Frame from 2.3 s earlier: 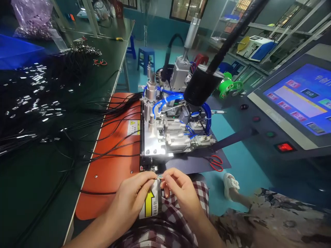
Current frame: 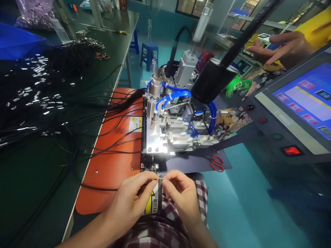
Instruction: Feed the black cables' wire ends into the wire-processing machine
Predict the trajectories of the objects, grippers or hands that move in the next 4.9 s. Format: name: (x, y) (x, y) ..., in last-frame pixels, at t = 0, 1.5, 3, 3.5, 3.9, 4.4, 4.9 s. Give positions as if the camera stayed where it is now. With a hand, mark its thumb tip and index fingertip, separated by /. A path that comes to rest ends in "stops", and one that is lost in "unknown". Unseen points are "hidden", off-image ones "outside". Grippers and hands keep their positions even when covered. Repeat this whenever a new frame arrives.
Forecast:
left hand: (155, 183)/(160, 182) (156, 184)/(163, 182) (161, 183)/(161, 184) (161, 183)/(161, 187) (162, 184)/(162, 186) (161, 188)/(163, 194) (163, 195)/(163, 197)
right hand: (163, 180)/(164, 183) (167, 176)/(166, 183) (158, 186)/(159, 192) (163, 183)/(163, 185) (164, 186)/(163, 192) (166, 189)/(163, 188) (167, 184)/(168, 193)

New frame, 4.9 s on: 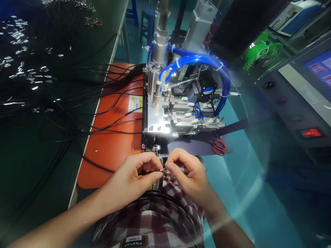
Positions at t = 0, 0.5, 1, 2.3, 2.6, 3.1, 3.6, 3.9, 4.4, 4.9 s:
left hand: (163, 172)/(163, 175) (160, 165)/(164, 172) (160, 163)/(160, 174) (160, 163)/(164, 162) (161, 162)/(161, 164) (159, 159)/(158, 163) (164, 167)/(162, 168) (164, 167)/(163, 168) (164, 169)/(162, 169) (165, 173)/(164, 175)
right hand: (168, 162)/(169, 171) (167, 157)/(168, 166) (164, 164)/(163, 167) (159, 164)/(160, 168) (158, 166)/(160, 171) (157, 167)/(159, 172) (170, 164)/(169, 168) (169, 165)/(168, 170) (167, 169)/(167, 173) (167, 175)/(169, 177)

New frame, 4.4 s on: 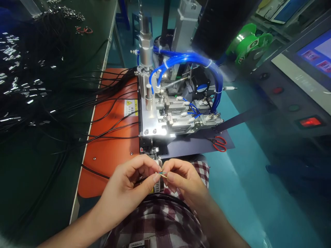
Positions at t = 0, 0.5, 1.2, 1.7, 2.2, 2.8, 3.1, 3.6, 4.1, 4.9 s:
black cable with colored wire ends: (94, 172) (94, 173) (96, 175) (92, 177) (89, 178) (87, 179) (92, 169) (94, 164) stops
left hand: (162, 174)/(160, 173) (163, 178)/(162, 180) (163, 181)/(165, 184) (159, 168)/(158, 172) (158, 165)/(155, 173) (154, 166)/(157, 167) (147, 157)/(157, 156) (141, 154)/(156, 149) (140, 154)/(156, 149) (144, 155)/(155, 150)
right hand: (165, 174)/(165, 177) (166, 179)/(167, 181) (169, 176)/(171, 181) (161, 170)/(164, 174) (162, 166)/(162, 172) (162, 161)/(165, 169) (163, 148)/(166, 155) (159, 146)/(162, 151) stops

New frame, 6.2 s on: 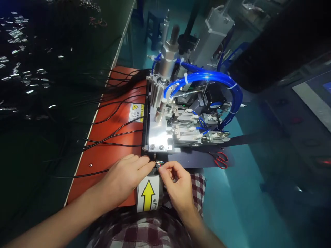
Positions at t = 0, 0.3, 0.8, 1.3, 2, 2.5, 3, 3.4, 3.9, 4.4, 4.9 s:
black cable with colored wire ends: (88, 175) (87, 175) (86, 177) (87, 177) (84, 178) (93, 154) stops
black cable with colored wire ends: hidden hidden hidden hidden hidden hidden hidden outside outside (98, 183) (66, 232)
left hand: (146, 167)/(153, 167) (144, 168)/(154, 165) (144, 169)/(154, 164) (140, 172)/(156, 164) (118, 189)/(127, 168) (119, 188)/(123, 165) (76, 184)/(85, 175) (9, 202)/(7, 201) outside (44, 173)/(50, 168) (151, 210)/(165, 188)
right hand: (162, 166)/(163, 171) (164, 163)/(163, 169) (162, 157)/(163, 166) (163, 157)/(162, 166) (162, 160)/(162, 168) (177, 160)/(169, 165) (178, 173)/(178, 180) (184, 175)/(181, 186) (165, 200)/(164, 188) (151, 213)/(153, 199) (167, 197)/(168, 195)

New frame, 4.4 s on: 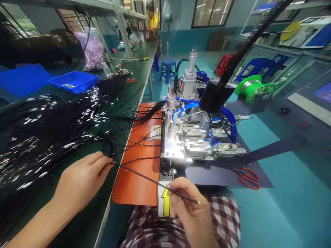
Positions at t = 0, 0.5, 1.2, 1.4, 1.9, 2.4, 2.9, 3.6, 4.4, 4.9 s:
black cable with colored wire ends: (136, 172) (123, 193) (127, 187) (128, 186) (130, 185) (129, 185) stops
left hand: (111, 164)/(111, 164) (168, 195)/(178, 182) (186, 185)/(181, 190) (186, 184)/(181, 190) (187, 181)/(187, 182) (185, 177)/(182, 182) (184, 178)/(181, 182) (185, 179)/(181, 184) (184, 186)/(183, 188) (183, 183)/(181, 188)
right hand: (168, 193)/(169, 186) (180, 188)/(182, 190) (193, 183)/(188, 186) (191, 183)/(189, 186) (186, 184)/(187, 190) (183, 182)/(183, 188) (185, 180)/(185, 185) (188, 181)/(187, 185) (188, 184)/(188, 190) (189, 180)/(189, 186)

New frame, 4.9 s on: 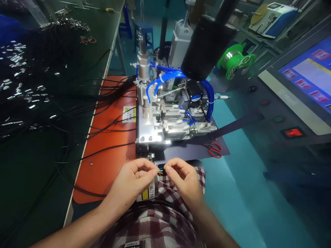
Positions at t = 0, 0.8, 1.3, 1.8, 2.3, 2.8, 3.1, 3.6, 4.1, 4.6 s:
black cable with colored wire ends: (88, 192) (90, 191) (92, 191) (93, 190) (92, 190) (91, 192) (90, 192) (88, 194) (89, 189) (90, 178)
left hand: (160, 170)/(158, 175) (162, 170)/(159, 172) (163, 169)/(159, 172) (162, 170)/(159, 172) (162, 169)/(158, 174) (161, 170)/(157, 175) (161, 167)/(157, 176) (160, 168)/(157, 174) (156, 165)/(153, 169) (141, 162)/(151, 158)
right hand: (166, 166)/(166, 171) (165, 172)/(164, 177) (166, 167)/(165, 173) (165, 166)/(165, 172) (163, 167)/(164, 173) (163, 169)/(162, 174) (161, 168)/(162, 174) (159, 167)/(160, 172) (157, 163)/(160, 170) (156, 153)/(158, 159)

